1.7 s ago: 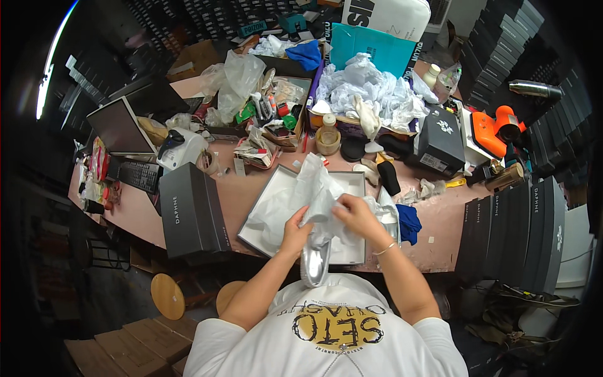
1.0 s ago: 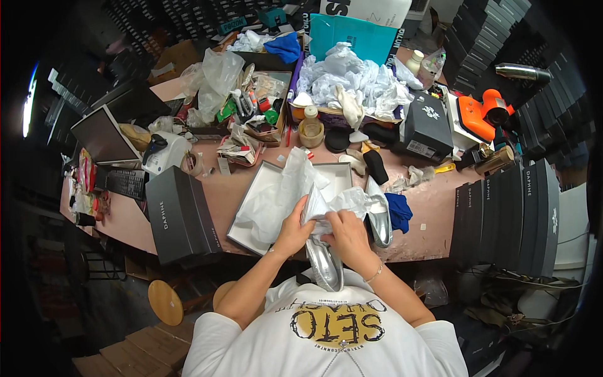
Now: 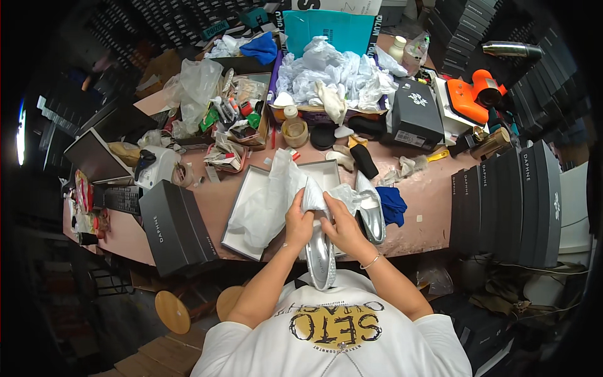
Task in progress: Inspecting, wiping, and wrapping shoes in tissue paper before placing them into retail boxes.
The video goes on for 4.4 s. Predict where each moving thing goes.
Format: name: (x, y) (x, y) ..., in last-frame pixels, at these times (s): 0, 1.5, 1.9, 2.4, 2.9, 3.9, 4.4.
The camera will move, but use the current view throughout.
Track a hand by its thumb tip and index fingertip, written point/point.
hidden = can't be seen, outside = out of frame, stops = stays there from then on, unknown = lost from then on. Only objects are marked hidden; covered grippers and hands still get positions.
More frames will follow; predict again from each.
silver high-heeled shoe: (318, 240) (316, 192) stops
silver high-heeled shoe: (368, 209) (293, 249) (300, 255) (306, 250) (311, 259) (312, 237) (352, 222)
white tissue paper sheet: hidden (305, 207) (313, 216) (293, 224) (280, 265) (308, 200) (297, 201)
left hand: (310, 209)/(300, 187) (272, 203)/(294, 199) (291, 232)/(293, 204) (289, 224)/(293, 213) (288, 244)/(305, 231) (284, 206)/(294, 200) (295, 217)/(298, 206)
right hand: (324, 222)/(329, 194) (351, 220)/(353, 211) (328, 223)/(331, 221) (347, 225)/(346, 215) (326, 275)/(327, 243) (303, 250)/(307, 222) (373, 239)/(342, 226)

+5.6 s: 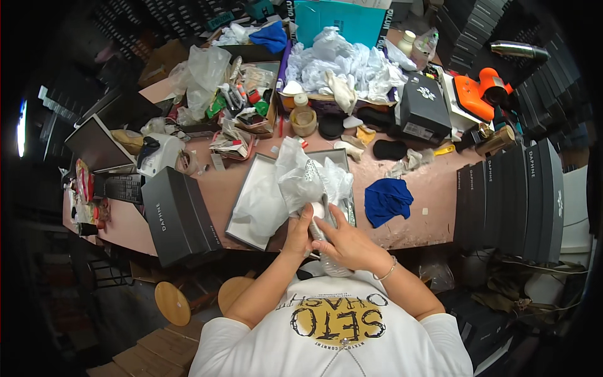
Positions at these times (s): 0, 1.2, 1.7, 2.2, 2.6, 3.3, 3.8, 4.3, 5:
silver high-heeled shoe: (323, 231) (307, 261) (304, 266) (295, 259) (296, 236) (330, 228) (322, 222) (319, 235) (312, 219)
white tissue paper sheet: (306, 187) (328, 224) (303, 220) (311, 232) (311, 194) (324, 196) (316, 200) (305, 197) (298, 195)
left hand: (296, 200)/(315, 196) (310, 250)/(313, 218) (308, 251)/(314, 235) (303, 242)/(309, 215) (296, 216)/(292, 191) (322, 215)/(313, 191) (319, 212)/(311, 188) (310, 212)/(301, 192) (309, 221)/(298, 197)
right hand: (320, 245)/(323, 217) (346, 226)/(338, 217) (322, 238)/(309, 220) (325, 245)/(322, 227) (333, 193)/(336, 197) (325, 219)/(324, 210) (329, 241)/(322, 231) (313, 208)/(316, 191) (317, 224)/(309, 189)

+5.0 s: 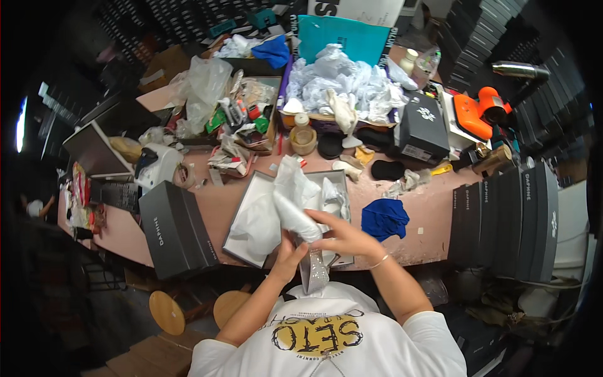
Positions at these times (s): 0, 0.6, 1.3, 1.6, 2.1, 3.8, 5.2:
silver high-heeled shoe: (309, 240) (309, 235) (290, 236) (291, 240) (302, 237) (294, 229) (398, 207)
white tissue paper sheet: (296, 217) (294, 216) (263, 214) (268, 212) (298, 209) (275, 200) (374, 179)
black oval sponge: (373, 139) (366, 136) (357, 239) (359, 252) (312, 267) (372, 194) hidden
white shoe dust bag: hidden hidden hidden hidden hidden (326, 205) (328, 181)
left hand: (306, 242)/(294, 217) (324, 243)/(319, 229) (279, 229)/(296, 219) (285, 236)/(304, 225) (298, 240)/(307, 225) (302, 232)/(314, 229) (312, 188)/(311, 181)
right hand: (314, 246)/(307, 211) (372, 146)/(371, 134) (368, 242)/(356, 230) (362, 256)/(348, 250) (339, 271)/(319, 263) (372, 208)/(371, 181) (441, 224)/(411, 217)

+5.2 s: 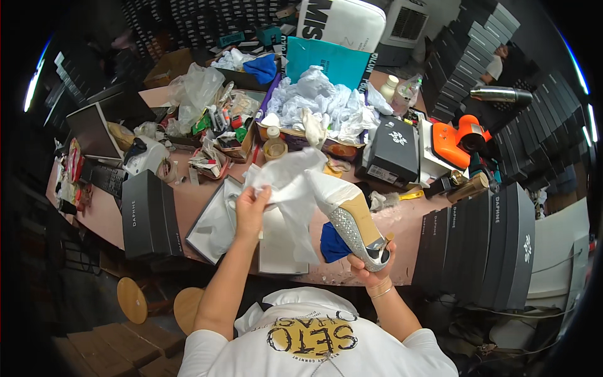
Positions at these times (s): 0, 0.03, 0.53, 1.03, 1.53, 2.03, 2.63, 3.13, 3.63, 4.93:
silver high-heeled shoe: (351, 221) (352, 220) (366, 231) (368, 246) (376, 251) (336, 260) (347, 251) (272, 200) (316, 284) (296, 229)
white tissue paper sheet: (329, 190) (331, 190) (351, 199) (356, 212) hidden hidden hidden hidden hidden hidden
white shoe dust bag: (287, 188) (287, 180) (293, 179) (347, 181) (360, 209) (320, 204) (336, 257) (291, 210) (312, 282) (290, 229)
left hand: (270, 192)/(271, 187) (269, 187)/(268, 181) (263, 186)/(263, 179) (287, 196)/(291, 194) (347, 240)/(350, 237) (316, 234)/(318, 229) (309, 330)/(320, 332) (281, 222)/(277, 205) (294, 270)/(318, 247) (246, 221)/(239, 207)
right hand: (395, 242)/(363, 232) (395, 242)/(363, 232) (399, 258)/(367, 251) (379, 274)/(370, 260) (377, 267)/(374, 254) (348, 289)/(339, 271) (328, 265)/(333, 249) (294, 281)/(295, 261) (320, 295)/(314, 284) (282, 255)/(292, 240)

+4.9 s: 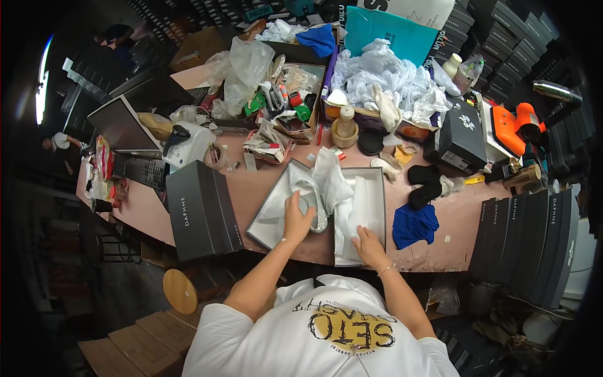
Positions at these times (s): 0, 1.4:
silver high-heeled shoe: (310, 202) (396, 233)
white translucent wrapping bag: (320, 184) (313, 200)
left hand: (315, 210)/(306, 195) (321, 161)/(322, 159)
right hand: (352, 243)/(362, 227) (386, 280)/(390, 250)

